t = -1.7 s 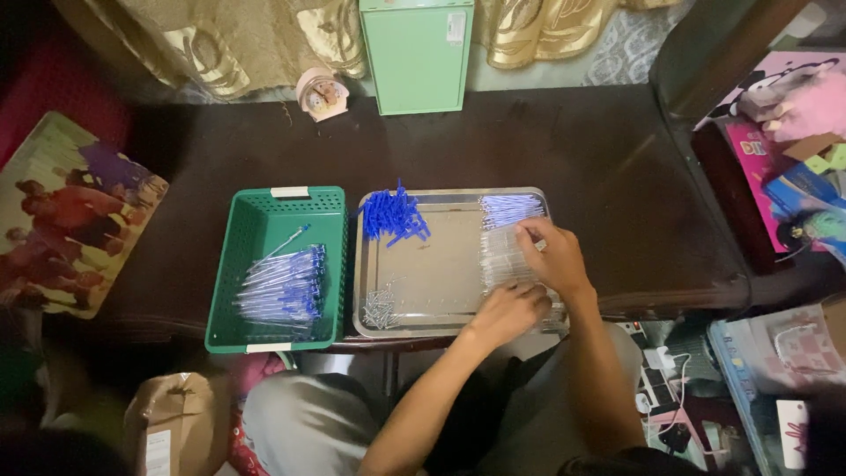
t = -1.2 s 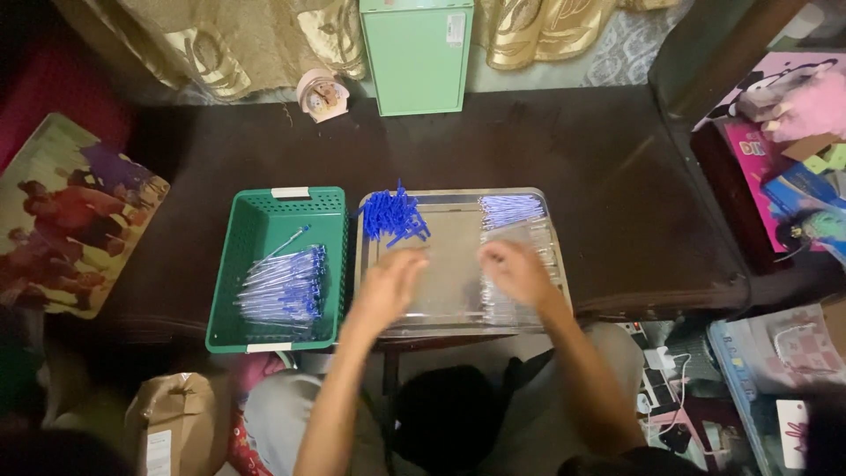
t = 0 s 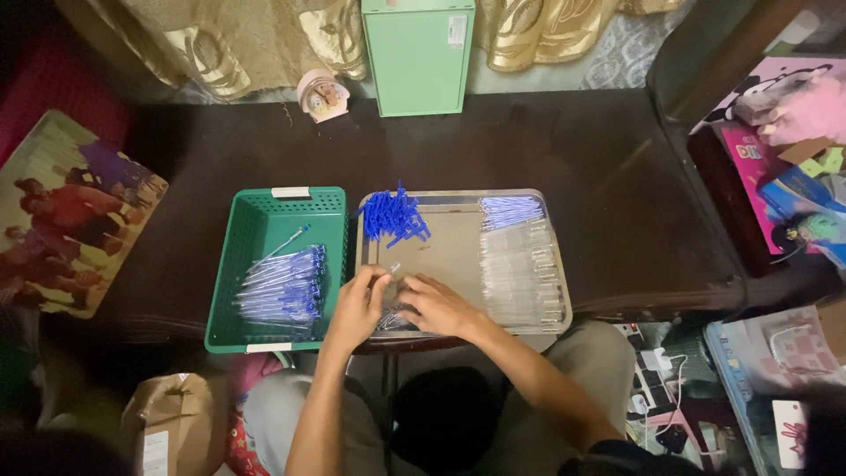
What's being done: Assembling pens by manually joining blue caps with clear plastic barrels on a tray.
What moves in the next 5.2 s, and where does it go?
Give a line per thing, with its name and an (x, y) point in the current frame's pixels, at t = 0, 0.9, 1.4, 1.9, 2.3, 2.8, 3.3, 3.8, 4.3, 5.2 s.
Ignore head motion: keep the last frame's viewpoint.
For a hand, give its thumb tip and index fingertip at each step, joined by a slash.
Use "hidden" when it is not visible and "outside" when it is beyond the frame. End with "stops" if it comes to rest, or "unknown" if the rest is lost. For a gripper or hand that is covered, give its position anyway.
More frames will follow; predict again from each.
clear plastic pen barrel: (389, 275) (391, 276) (395, 277) (397, 285) (409, 292) stops
left hand: (386, 278)/(387, 277) (391, 281)/(390, 281) (395, 279)/(395, 277) (408, 283)/(409, 271) (426, 292)/(426, 287) stops
right hand: (403, 314)/(407, 308) (418, 314)/(415, 315) (421, 314)/(415, 313) (432, 294)/(425, 278) (441, 272)/(450, 260) (431, 279)/(444, 269) (425, 287)/(435, 278) (468, 242)/(474, 235) (516, 209)/(513, 199) (517, 211)/(517, 205)

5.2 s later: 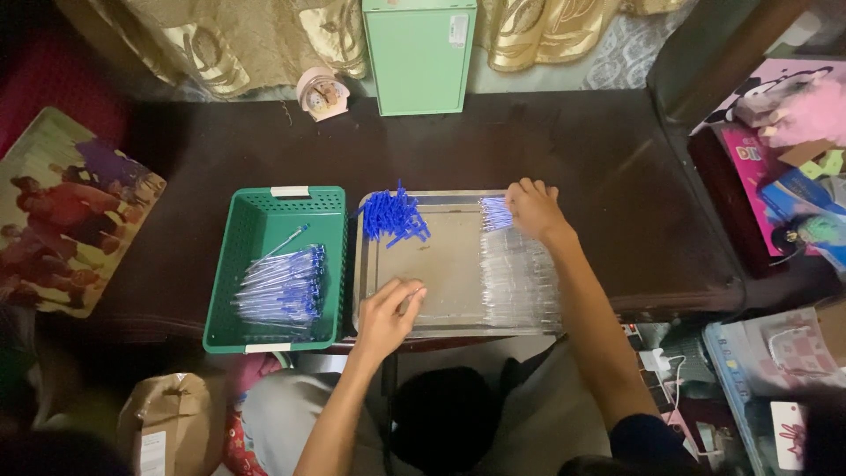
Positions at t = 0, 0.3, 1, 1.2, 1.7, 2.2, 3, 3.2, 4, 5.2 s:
thin ink refill: hidden (483, 232) (450, 274) (450, 273) (445, 273) (442, 271) (409, 290) hidden hidden hidden
left hand: (424, 292)/(426, 289) (415, 286)/(413, 275) (419, 290)/(423, 282) stops
right hand: (515, 212)/(514, 206) (492, 241)/(486, 233) (449, 281)/(447, 277) (452, 278)/(450, 274) (446, 283)/(433, 257) (450, 280)/(437, 257) (453, 274)/(438, 263) (450, 265)/(438, 256) (417, 241)/(426, 239) (422, 243)/(426, 236)

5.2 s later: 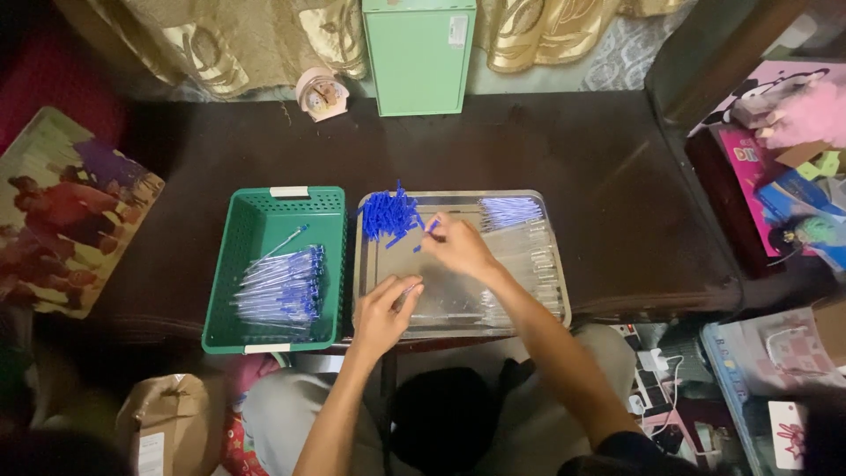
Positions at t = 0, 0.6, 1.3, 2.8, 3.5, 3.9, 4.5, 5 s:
clear plastic pen barrel: (404, 292) (404, 290) (406, 294) (372, 283) hidden hidden hidden hidden
blue pen cap: (434, 226) (442, 269) (431, 283) (385, 279) hidden hidden hidden hidden
left hand: (420, 289)/(422, 283) (417, 289)/(414, 282) (422, 296)/(416, 290) (383, 283)/(382, 288) (300, 286)/(309, 287) (281, 295)/(291, 287) (286, 309)/(297, 295) (312, 291)/(325, 279)
right hand: (423, 241)/(427, 235) (432, 279)/(428, 271) (427, 287)/(419, 283) (445, 274)/(423, 243) (520, 231)/(498, 209) (520, 234)/(495, 220) (518, 236)/(498, 226) (517, 238)/(502, 228)

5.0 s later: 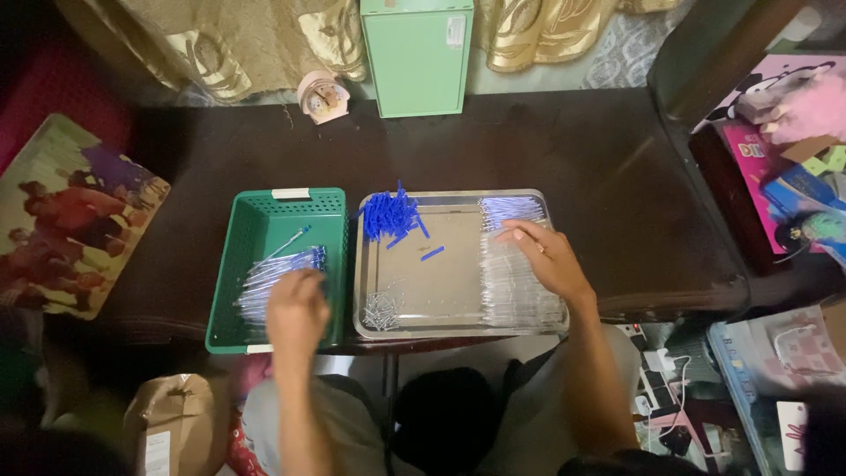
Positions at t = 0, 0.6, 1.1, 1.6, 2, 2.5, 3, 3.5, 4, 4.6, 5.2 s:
clear plastic pen barrel: hidden hidden hidden hidden hidden (460, 308) (407, 283) stops
left hand: (313, 292)/(325, 281) (532, 321)/(528, 298) (538, 322)/(533, 305) (542, 330)/(537, 319) (545, 327)/(542, 315) (454, 316)/(460, 312) (416, 285)/(418, 280) (415, 286)/(414, 286) stops
right hand: (516, 236)/(501, 226) (527, 231)/(512, 223) (526, 230)/(512, 224) (525, 231)/(512, 225) (523, 230)/(510, 225) (489, 253)/(484, 241) (420, 318)/(417, 297) (407, 325)/(400, 314) (413, 317)/(407, 312) (417, 312)/(396, 293) (416, 312)/(406, 302)

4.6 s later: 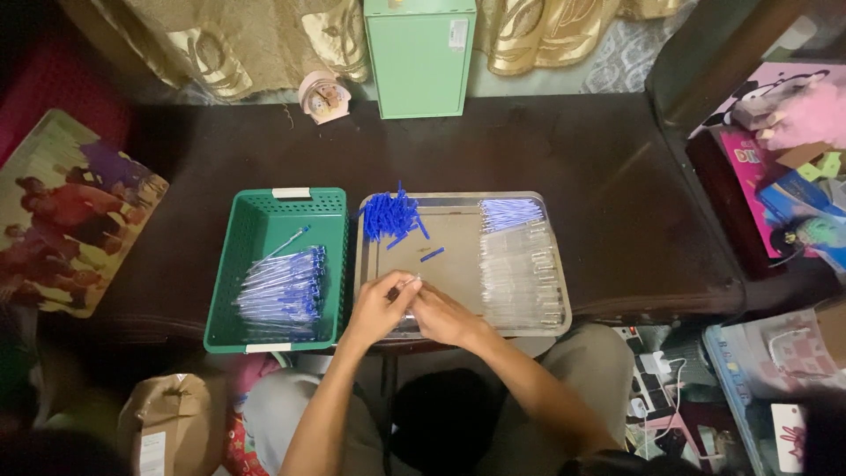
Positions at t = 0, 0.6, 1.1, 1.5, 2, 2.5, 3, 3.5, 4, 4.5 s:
right hand: (417, 311)/(396, 291) (416, 311)/(406, 301) (419, 306)/(417, 300) (433, 308)/(423, 286) (434, 282)/(423, 268) (435, 271)/(428, 261) (429, 280)/(422, 270) (426, 279)/(417, 267) (469, 238)/(464, 223) (513, 209)/(508, 205)

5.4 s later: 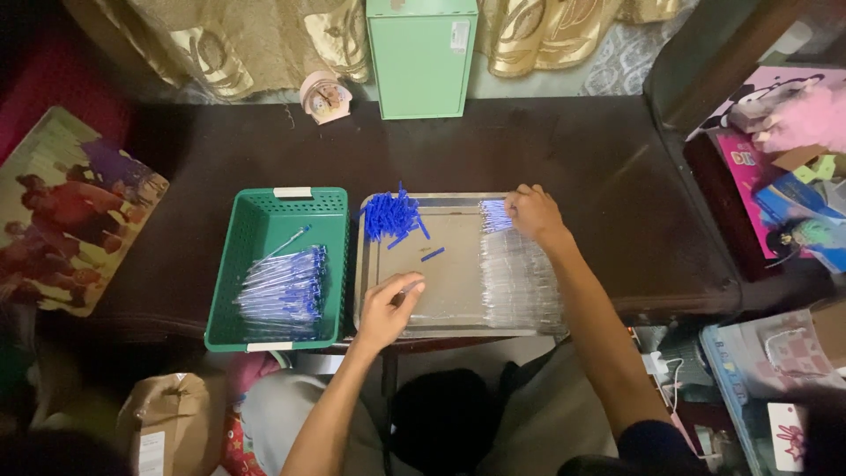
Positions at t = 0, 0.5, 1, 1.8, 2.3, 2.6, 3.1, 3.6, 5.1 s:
thin ink refill: hidden (471, 251) (453, 275) (454, 275) (417, 290) hidden hidden hidden hidden
blue pen cap: (432, 254) (432, 254) (432, 254) (432, 254) (432, 254) (432, 254) (432, 254) (428, 257) (423, 287)
right hand: (513, 213)/(512, 210) (479, 257)/(477, 250) (458, 283)/(457, 275) (453, 285)/(446, 269) (451, 287)/(443, 266) (451, 262)/(445, 250) (445, 251)/(438, 244) (433, 257)/(433, 254) (435, 283)/(430, 285)

